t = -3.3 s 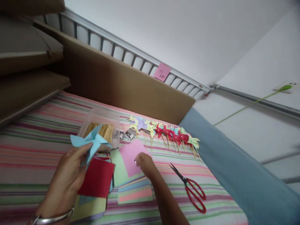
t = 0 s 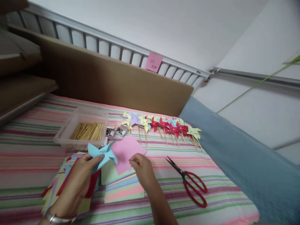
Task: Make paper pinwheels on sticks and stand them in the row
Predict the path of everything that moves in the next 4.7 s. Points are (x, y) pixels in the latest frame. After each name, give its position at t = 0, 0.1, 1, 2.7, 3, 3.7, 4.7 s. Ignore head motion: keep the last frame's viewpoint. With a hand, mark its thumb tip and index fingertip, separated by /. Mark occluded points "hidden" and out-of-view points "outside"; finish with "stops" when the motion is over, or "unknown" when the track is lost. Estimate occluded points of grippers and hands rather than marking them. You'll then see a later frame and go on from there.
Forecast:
light blue paper pinwheel: (104, 154) (107, 154) (122, 163) (125, 163) (124, 166) (124, 168) (125, 165)
left hand: (107, 155)/(104, 153) (109, 156)/(107, 153) (128, 162)/(127, 158) unknown
right hand: (132, 163)/(129, 164) (132, 162)/(130, 163) (129, 165)/(127, 164) (127, 163)/(130, 163) (127, 165)/(130, 165) (128, 165)/(130, 167) (131, 165)/(138, 146)

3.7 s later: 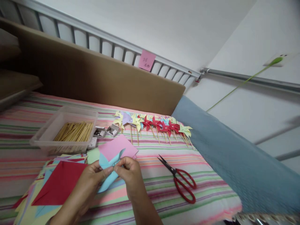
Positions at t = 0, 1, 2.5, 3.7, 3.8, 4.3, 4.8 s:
light blue paper pinwheel: (111, 169) (112, 167) (47, 165) (120, 167) (120, 167) (114, 168) (113, 169)
thin wooden stick: hidden hidden (70, 126) (123, 158) (123, 159) (118, 159) (115, 160)
left hand: (116, 166)/(117, 162) (113, 165)/(114, 162) (45, 161)/(52, 161) (116, 166)/(120, 165) (115, 164)/(119, 164) (110, 163)/(114, 162) (107, 164)/(112, 163)
right hand: (115, 167)/(117, 168) (118, 167)/(127, 146) (73, 121)/(71, 123) (132, 164)/(126, 160) (132, 163)/(126, 160) (126, 163)/(120, 162) (125, 164)/(118, 162)

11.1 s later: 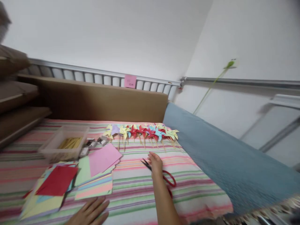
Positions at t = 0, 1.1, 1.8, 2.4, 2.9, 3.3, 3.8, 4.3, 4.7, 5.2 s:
red paper square: (58, 181) (60, 181) (85, 168) (83, 163) (64, 161) (61, 157) (74, 158) (79, 156) stops
red-handled scissors: (163, 176) (163, 176) (163, 176) (157, 171) (161, 173) (162, 180) (107, 185) (106, 192) stops
left hand: outside/(110, 214) (47, 187)/(47, 176) (77, 163)/(85, 164) (82, 162)/(84, 162) (63, 160)/(67, 160) (58, 157)/(65, 154) (73, 156)/(77, 156) (78, 155)/(81, 155) stops
right hand: (149, 151)/(148, 152) (74, 171)/(80, 162) (98, 161)/(101, 161) (145, 169)/(146, 167) (158, 178)/(156, 169) (153, 189)/(158, 174) (84, 191)/(88, 177) (85, 191)/(89, 192) stops

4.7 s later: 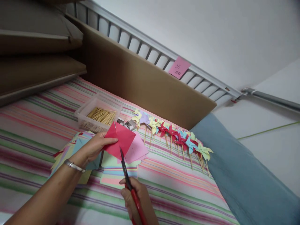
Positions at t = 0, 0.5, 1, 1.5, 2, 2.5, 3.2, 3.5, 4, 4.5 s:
red paper square: (119, 141) (119, 141) (118, 141) (118, 141) (125, 160) (141, 163) (118, 139) stops
red-handled scissors: (130, 187) (129, 186) (129, 187) (129, 187) (159, 177) (162, 174) (134, 186) (132, 189) (131, 188) (129, 187)
left hand: (120, 140)/(121, 140) (120, 140)/(121, 141) (120, 140)/(121, 141) (119, 140)/(120, 141) (125, 159)/(126, 159) (137, 158)/(139, 160) (120, 140)/(119, 139) (119, 142)/(120, 141) (120, 143)/(121, 142) (119, 141)/(119, 140)
right hand: (120, 188)/(119, 184) (119, 186)/(118, 183) (119, 188)/(119, 184) (119, 187)/(119, 185) (148, 173)/(151, 163) (154, 168)/(157, 161) (127, 181)/(123, 179) (122, 187)/(121, 185) (121, 187)/(119, 185) (119, 187)/(119, 188)

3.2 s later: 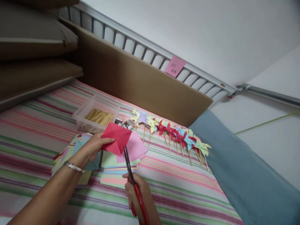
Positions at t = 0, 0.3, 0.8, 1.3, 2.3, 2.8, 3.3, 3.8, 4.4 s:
red paper square: (116, 139) (117, 140) (118, 142) (117, 141) (139, 160) (116, 141) (114, 142) stops
red-handled scissors: (133, 184) (131, 186) (130, 186) (129, 185) (157, 170) (136, 184) (131, 187) stops
left hand: (118, 139)/(117, 139) (117, 142)/(118, 141) (118, 143)/(119, 141) (117, 141)/(118, 140) (141, 161)/(143, 160) (120, 141)/(119, 139) (116, 143)/(117, 140) stops
right hand: (126, 180)/(123, 177) (122, 185)/(120, 184) (120, 185)/(119, 184) (119, 186)/(119, 187) (149, 165)/(153, 159) (128, 181)/(127, 172) (122, 190)/(120, 184) (120, 189)/(119, 183) (119, 189)/(118, 186)

